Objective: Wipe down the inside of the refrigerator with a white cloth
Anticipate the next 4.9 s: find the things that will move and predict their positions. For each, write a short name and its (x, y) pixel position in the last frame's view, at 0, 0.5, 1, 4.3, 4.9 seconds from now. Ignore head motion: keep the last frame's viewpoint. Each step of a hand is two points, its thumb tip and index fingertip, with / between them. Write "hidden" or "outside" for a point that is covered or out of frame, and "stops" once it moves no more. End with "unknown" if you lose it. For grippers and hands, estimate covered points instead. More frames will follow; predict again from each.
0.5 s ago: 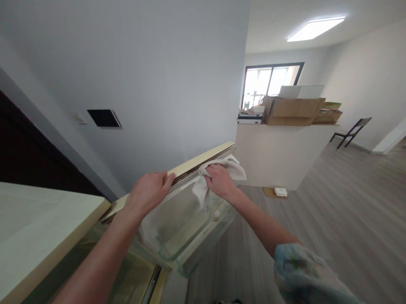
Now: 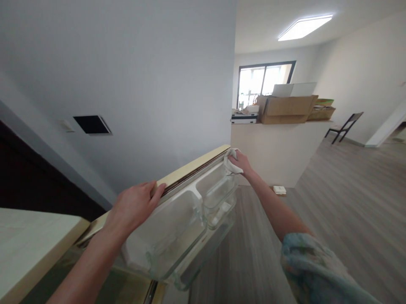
white cloth: (232, 161) (241, 155) (176, 187) (216, 188) (168, 243)
left hand: (163, 185)/(156, 196) (158, 182)/(156, 197) (153, 181)/(153, 198) (167, 187)/(156, 197) (166, 188)/(156, 195)
right hand: (229, 156)/(230, 157) (233, 150)/(232, 154) (158, 212)/(157, 211) (225, 187)/(224, 187) (180, 219)/(174, 218)

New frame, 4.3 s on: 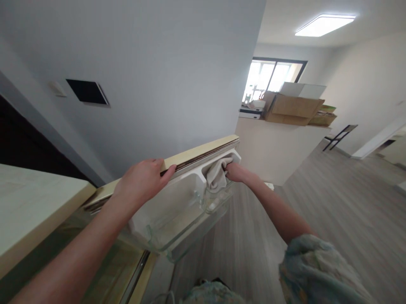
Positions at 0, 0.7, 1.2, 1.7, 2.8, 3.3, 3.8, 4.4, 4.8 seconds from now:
white cloth: (216, 175) (170, 218) (193, 255) hidden (175, 204) (180, 201) (176, 204) (165, 207) (151, 233)
right hand: (226, 174)/(225, 175) (183, 198)/(177, 196) (201, 227)/(183, 248) unknown

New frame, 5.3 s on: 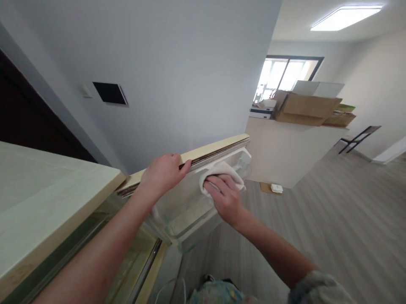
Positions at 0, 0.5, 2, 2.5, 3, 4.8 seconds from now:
white cloth: (221, 175) (220, 187) (213, 187) (189, 220) hidden hidden
right hand: (212, 188)/(203, 182) (215, 200)/(205, 192) (207, 203)/(199, 200) (181, 211)/(175, 211) unknown

